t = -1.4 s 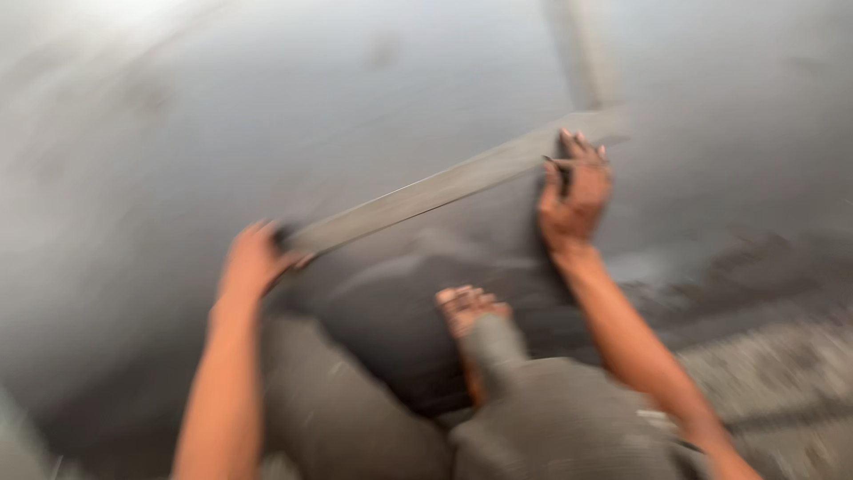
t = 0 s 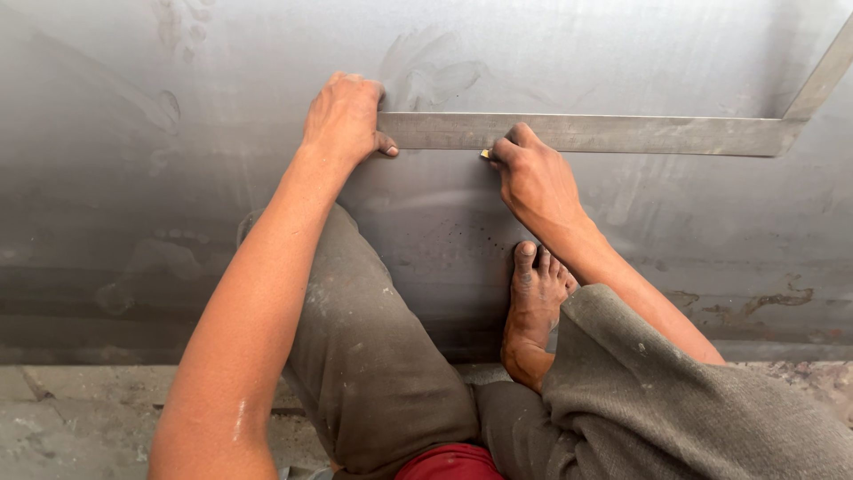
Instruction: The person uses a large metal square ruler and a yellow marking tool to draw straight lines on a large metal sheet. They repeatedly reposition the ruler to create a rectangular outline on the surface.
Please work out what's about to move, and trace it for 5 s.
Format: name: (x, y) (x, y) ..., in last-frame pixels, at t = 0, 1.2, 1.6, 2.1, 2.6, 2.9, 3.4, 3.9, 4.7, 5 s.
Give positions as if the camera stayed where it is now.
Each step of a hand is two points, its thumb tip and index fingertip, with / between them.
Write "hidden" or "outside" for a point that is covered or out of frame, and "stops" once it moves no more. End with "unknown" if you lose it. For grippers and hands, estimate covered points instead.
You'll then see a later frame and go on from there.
small yellow marking tool: (488, 155) (481, 184) (492, 169) (478, 155) (483, 163) (478, 156) (479, 178) (472, 159) (475, 162) (468, 155)
right hand: (503, 162)/(504, 164) (488, 196)/(486, 185) (490, 177)/(491, 163) (485, 162)/(490, 159) (480, 171)/(485, 162) (484, 160)/(487, 157) (479, 184)/(480, 174) (470, 165)/(474, 156) stops

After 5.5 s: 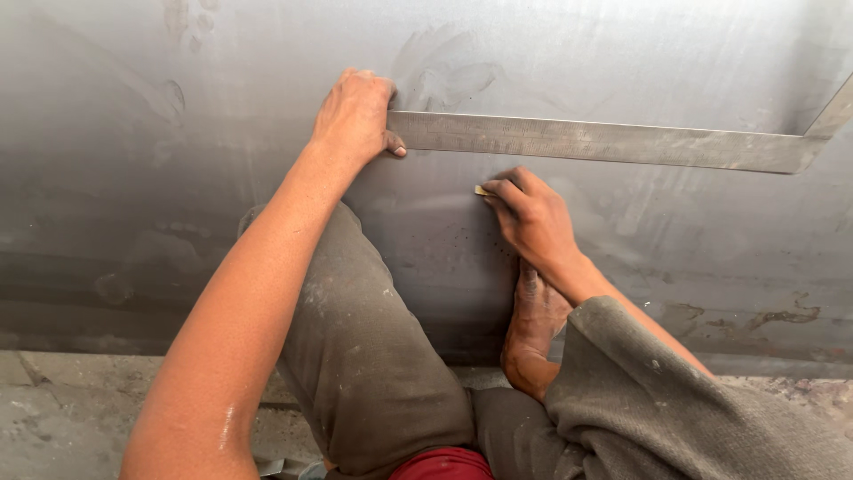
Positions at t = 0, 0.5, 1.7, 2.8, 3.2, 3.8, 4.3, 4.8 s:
large L-shaped metal square ruler: (589, 141) (587, 141) (586, 140) (569, 144) (349, 127) (271, 119) (260, 123) (264, 121)
small yellow marking tool: (484, 192) (479, 183) (465, 162) hidden hidden (383, 159) (382, 164) (389, 167)
left hand: (398, 157)/(386, 103) (403, 157)/(387, 107) (399, 155)/(386, 102) (400, 153)/(390, 122) (140, 132)/(113, 89) (60, 123)/(33, 71) (50, 128)/(14, 86) (62, 128)/(29, 90)
right hand: (490, 201)/(489, 190) (478, 189)/(480, 178) (461, 169)/(464, 157) unknown

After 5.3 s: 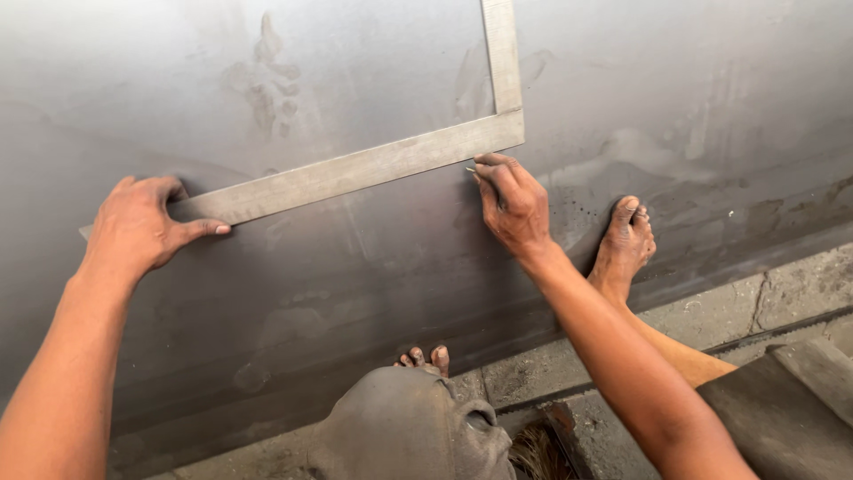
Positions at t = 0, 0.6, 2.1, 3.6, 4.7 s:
large L-shaped metal square ruler: (336, 176) (336, 177) (333, 178) (330, 179) (313, 185)
small yellow marking tool: (473, 171) (478, 166) (492, 168) (501, 165) (471, 182)
left hand: (226, 232)/(181, 205) (226, 236)/(177, 208) (221, 238)/(172, 210) (219, 239)/(166, 209) (145, 255)/(100, 235)
right hand: (478, 175)/(480, 172) (477, 172)/(480, 167) (509, 191)/(515, 195) (493, 168)/(496, 157) (478, 186)/(479, 180)

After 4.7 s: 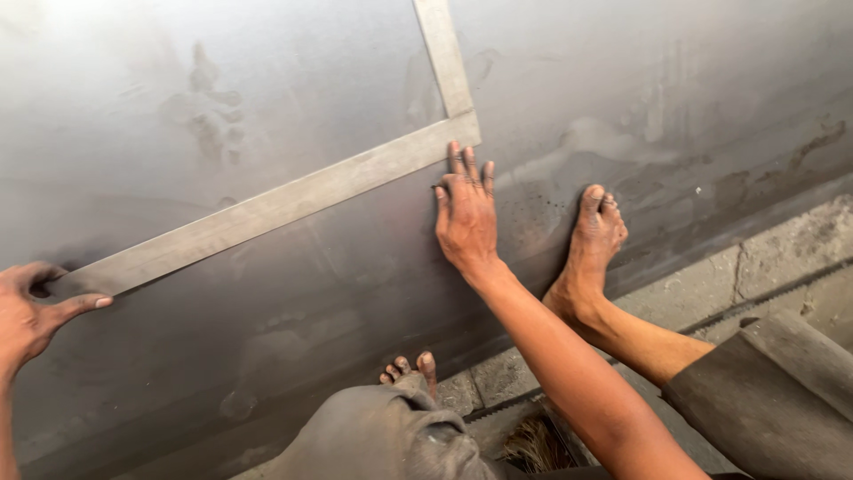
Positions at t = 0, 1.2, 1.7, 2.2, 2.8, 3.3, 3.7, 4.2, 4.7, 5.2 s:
large L-shaped metal square ruler: (280, 205) (310, 195) (306, 197) stops
small yellow marking tool: (437, 187) (232, 257) (223, 257) (263, 280) (272, 277) (281, 273) (223, 260) (257, 259) (219, 259) (237, 264)
left hand: (119, 294)/(71, 278) (150, 281)/(108, 251) (148, 283)/(109, 258) (148, 284)/(106, 254) (142, 280)/(100, 246) (142, 288)/(101, 255) (144, 286)/(102, 254) (149, 279)/(104, 247) (143, 287)/(101, 253) (144, 287)/(103, 255)
right hand: (444, 190)/(445, 184) (237, 264)/(231, 254) (230, 261)/(229, 257) (275, 288)/(273, 279) (312, 302)/(317, 296) (283, 275)/(276, 266) (226, 267)/(218, 257) (277, 281)/(272, 272) (223, 265)/(217, 258) (312, 308)/(310, 290)

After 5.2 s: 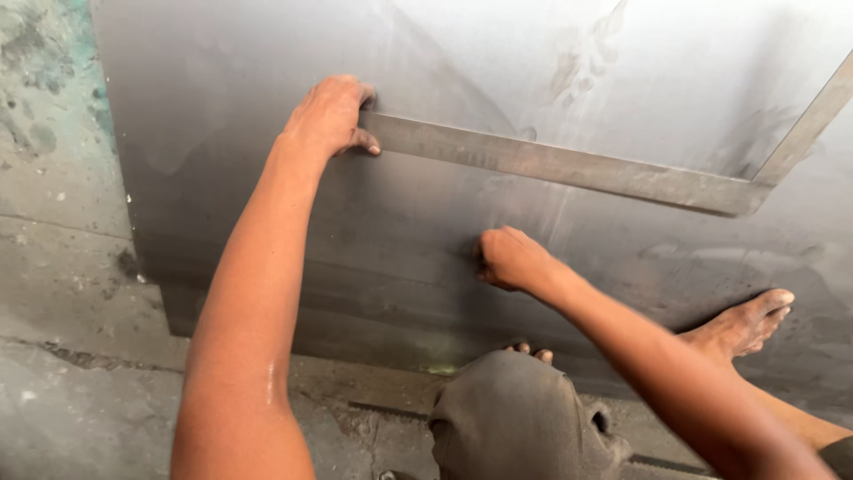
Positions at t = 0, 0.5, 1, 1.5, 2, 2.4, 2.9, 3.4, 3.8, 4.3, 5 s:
small yellow marking tool: (479, 186) (489, 199) (461, 173) (454, 167) (466, 175) (455, 171) (457, 211) (517, 135) (468, 186) (447, 169) (453, 177)
right hand: (476, 258)/(482, 243) (491, 205)/(491, 194) (461, 183)/(465, 171) (460, 173)/(463, 171) (463, 186)/(465, 172) (461, 197)/(458, 199) (461, 216)/(460, 207) (503, 141)/(506, 125) (471, 191)/(471, 182) (448, 176)/(452, 169) (453, 187)/(454, 175)

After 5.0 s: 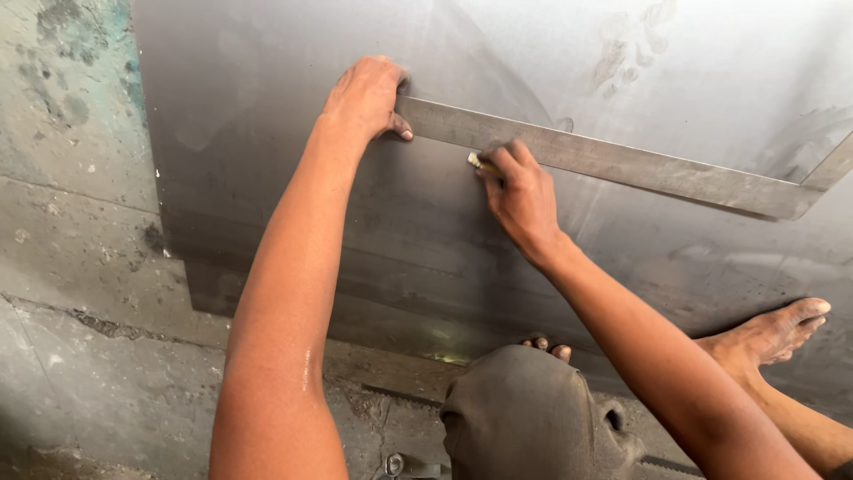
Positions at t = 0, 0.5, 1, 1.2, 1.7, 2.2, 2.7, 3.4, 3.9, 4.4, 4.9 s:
large L-shaped metal square ruler: (593, 157) (590, 156) (595, 156) (593, 156) (593, 156) (595, 158) (593, 159) (583, 170) (577, 155) (296, 85) (295, 87)
small yellow marking tool: (481, 165) (473, 171) (467, 174) (460, 153) (455, 149) (462, 154) (457, 179) hidden hidden hidden (386, 150)
left hand: (405, 140)/(398, 91) (405, 137)/(399, 85) (406, 140)/(397, 92) (407, 141)/(397, 94) (408, 142)/(400, 92) (407, 142)/(400, 93) (409, 141)/(401, 92) (400, 149)/(384, 111) (413, 137)/(404, 96) (124, 71)/(104, 14) (141, 76)/(121, 31)
right hand: (480, 175)/(483, 164) (476, 204)/(490, 194) (469, 175)/(472, 168) (459, 162)/(463, 151) (463, 161)/(467, 156) (462, 162)/(467, 151) (457, 199)/(461, 198) (596, 187)/(607, 185) (616, 169)/(630, 166) (421, 162)/(455, 151) (388, 152)/(401, 159)

